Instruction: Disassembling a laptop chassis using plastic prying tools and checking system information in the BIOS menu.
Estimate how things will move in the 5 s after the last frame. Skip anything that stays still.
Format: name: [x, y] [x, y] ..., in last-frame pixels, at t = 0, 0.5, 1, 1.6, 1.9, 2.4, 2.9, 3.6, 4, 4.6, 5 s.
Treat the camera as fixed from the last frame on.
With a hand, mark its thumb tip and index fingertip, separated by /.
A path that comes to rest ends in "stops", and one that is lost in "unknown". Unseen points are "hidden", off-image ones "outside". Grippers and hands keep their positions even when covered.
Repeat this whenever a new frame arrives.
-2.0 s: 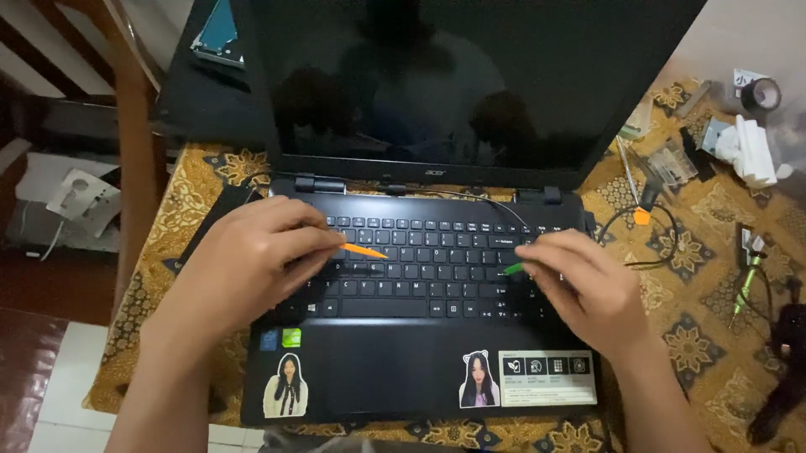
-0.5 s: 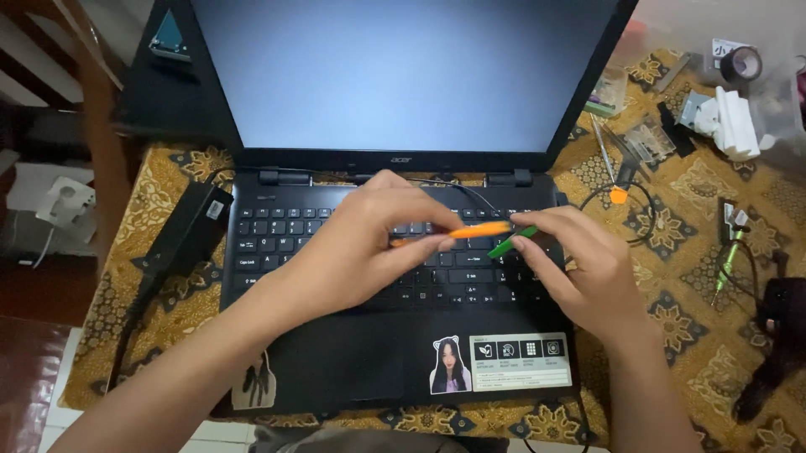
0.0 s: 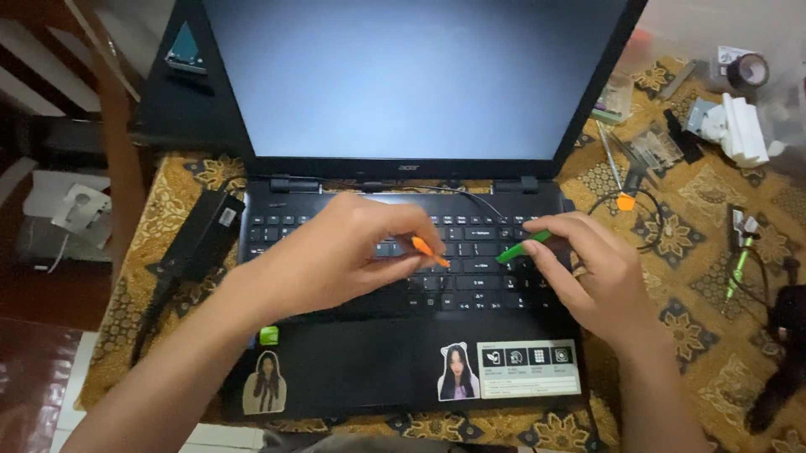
orange plastic pry stick: [421, 245] [399, 259] [378, 250] [204, 174] [246, 185] [252, 187] [254, 192] [211, 325] [257, 345] [272, 348] [270, 349]
green plastic pry tool: [529, 243] [518, 249] [516, 256] [519, 253] [521, 252] [519, 250] [517, 249] [529, 225] [530, 225] [511, 220] [511, 220]
left hand: [424, 264]/[438, 257] [404, 275]/[422, 265] [392, 270]/[406, 258] [220, 202]/[226, 194] [248, 205]/[255, 202] [254, 209]/[259, 206] [258, 215]/[263, 207] [199, 339]/[224, 314] [300, 352]/[291, 305] [325, 354]/[306, 307] [324, 354]/[305, 307]
right hand: [533, 247]/[528, 226] [523, 251]/[521, 227] [516, 266]/[512, 251] [520, 262]/[517, 246] [521, 262]/[520, 244] [519, 261]/[519, 244] [518, 259]/[517, 243] [533, 232]/[535, 219] [532, 232]/[535, 220] [510, 229]/[505, 217] [509, 229]/[507, 219]

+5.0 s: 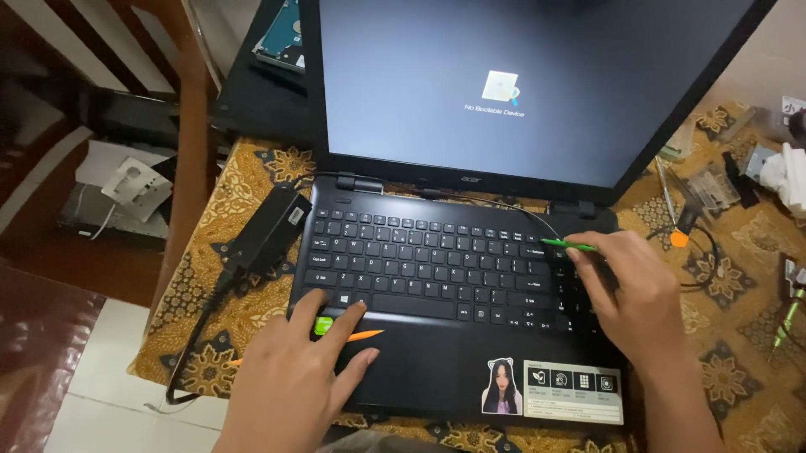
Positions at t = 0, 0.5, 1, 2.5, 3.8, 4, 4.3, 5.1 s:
orange plastic pry stick: [322, 344] [323, 345] [322, 346] [318, 353] [320, 248] [324, 243] [327, 235] [337, 235]
green plastic pry tool: [574, 245] [573, 246] [620, 257] [566, 265] [573, 271] [576, 272] [576, 275] [577, 280]
left hand: [374, 355]/[358, 306] [373, 356]/[359, 305] [367, 354]/[358, 307] [376, 362]/[358, 307] [371, 258]/[339, 212] [377, 257]/[342, 218] [379, 249]/[344, 218] [355, 241]/[345, 225]
right hand: [572, 254]/[570, 243] [570, 257]/[567, 244] [618, 255]/[604, 251] [565, 267]/[547, 242] [572, 273]/[557, 248] [577, 273]/[561, 250] [576, 276]/[558, 250] [577, 283]/[557, 252]

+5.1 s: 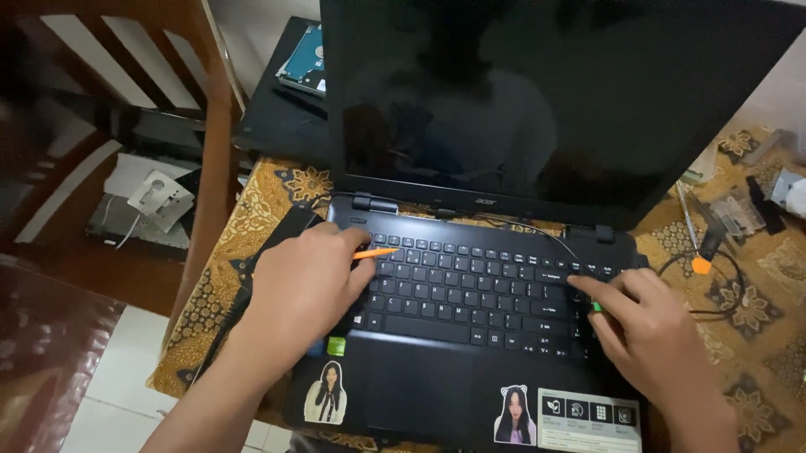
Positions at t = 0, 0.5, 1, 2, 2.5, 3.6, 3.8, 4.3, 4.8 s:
orange plastic pry stick: [355, 255] [350, 260] [350, 261] [348, 260] [365, 292] [403, 291] [406, 298] [404, 301] [405, 306]
green plastic pry tool: [597, 307] [592, 309] [592, 314] [631, 351] [651, 383] [614, 383] stops
left hand: [372, 262]/[363, 246] [364, 270]/[363, 242] [365, 272]/[361, 240] [367, 270]/[366, 238] [395, 284]/[397, 268] [408, 310]/[414, 291] [409, 316]/[408, 301] [409, 316]/[407, 312] [407, 317]/[402, 319]
right hand: [597, 310]/[576, 277] [592, 308]/[570, 281] [591, 312]/[568, 285] [597, 333]/[576, 316] [603, 358]/[583, 357] [578, 360]/[557, 353] stops

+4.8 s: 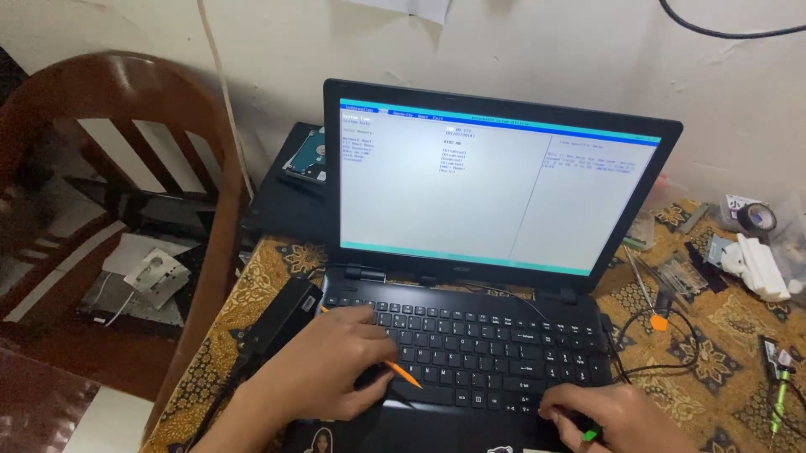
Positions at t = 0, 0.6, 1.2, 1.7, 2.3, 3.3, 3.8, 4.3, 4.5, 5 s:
right hand: [557, 412]/[538, 408] [556, 411]/[535, 407] [551, 411]/[535, 409] [552, 413]/[534, 406] [552, 412]/[535, 408] [557, 412]/[539, 409] [547, 420]/[523, 411] [546, 418]/[527, 414] [548, 419]/[528, 414] [548, 427]/[523, 417]

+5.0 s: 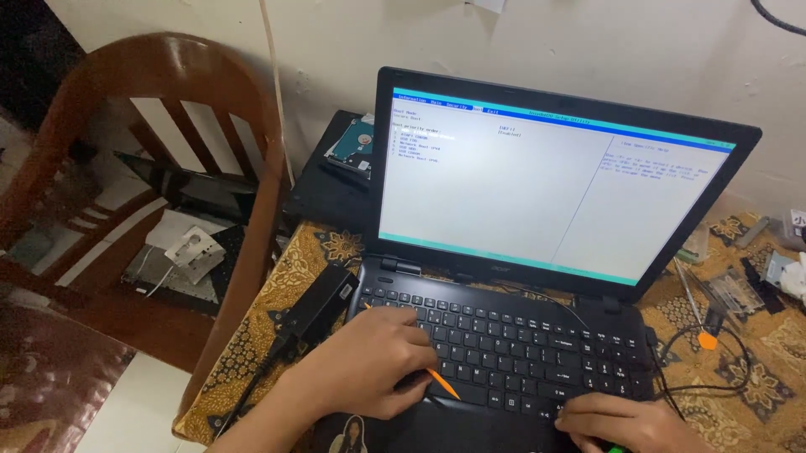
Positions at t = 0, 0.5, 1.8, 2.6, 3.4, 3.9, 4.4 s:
green plastic pry tool: [616, 449] [632, 448] [627, 429] outside [621, 441] stops
right hand: [581, 438]/[555, 425] [595, 428]/[567, 412] [605, 410]/[577, 380] [586, 433]/[556, 423] [588, 423]/[562, 398] [592, 415]/[564, 390] [596, 413]/[567, 389]

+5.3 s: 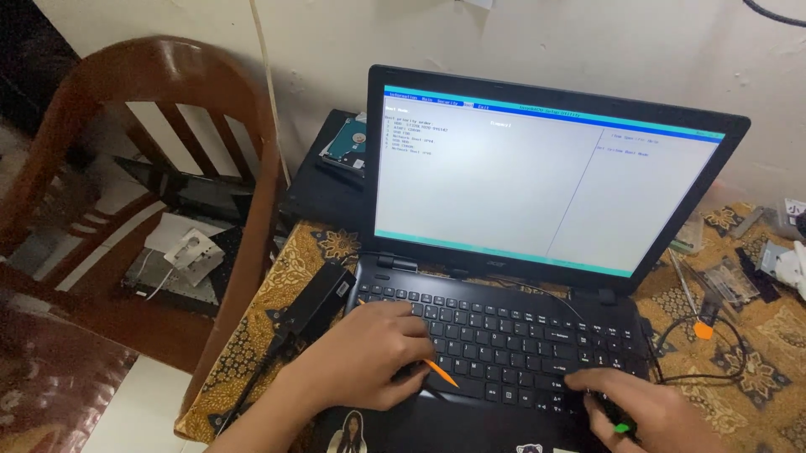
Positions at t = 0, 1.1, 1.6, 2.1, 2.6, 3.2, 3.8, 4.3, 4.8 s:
green plastic pry tool: [621, 428] [630, 434] hidden hidden hidden hidden [607, 447] stops
left hand: [430, 370]/[432, 367] [428, 370]/[433, 366] [429, 370]/[432, 366] [430, 372]/[432, 367] [428, 370]/[430, 365] [427, 371]/[431, 367] [428, 371]/[414, 370] [429, 371]/[420, 370] [430, 370]/[428, 370]
right hand: [591, 404]/[563, 380] [589, 414]/[570, 409] [589, 423]/[562, 404] [571, 427]/[544, 403] [584, 425]/[545, 412] [575, 422]/[543, 402] [581, 427]/[546, 408] stops

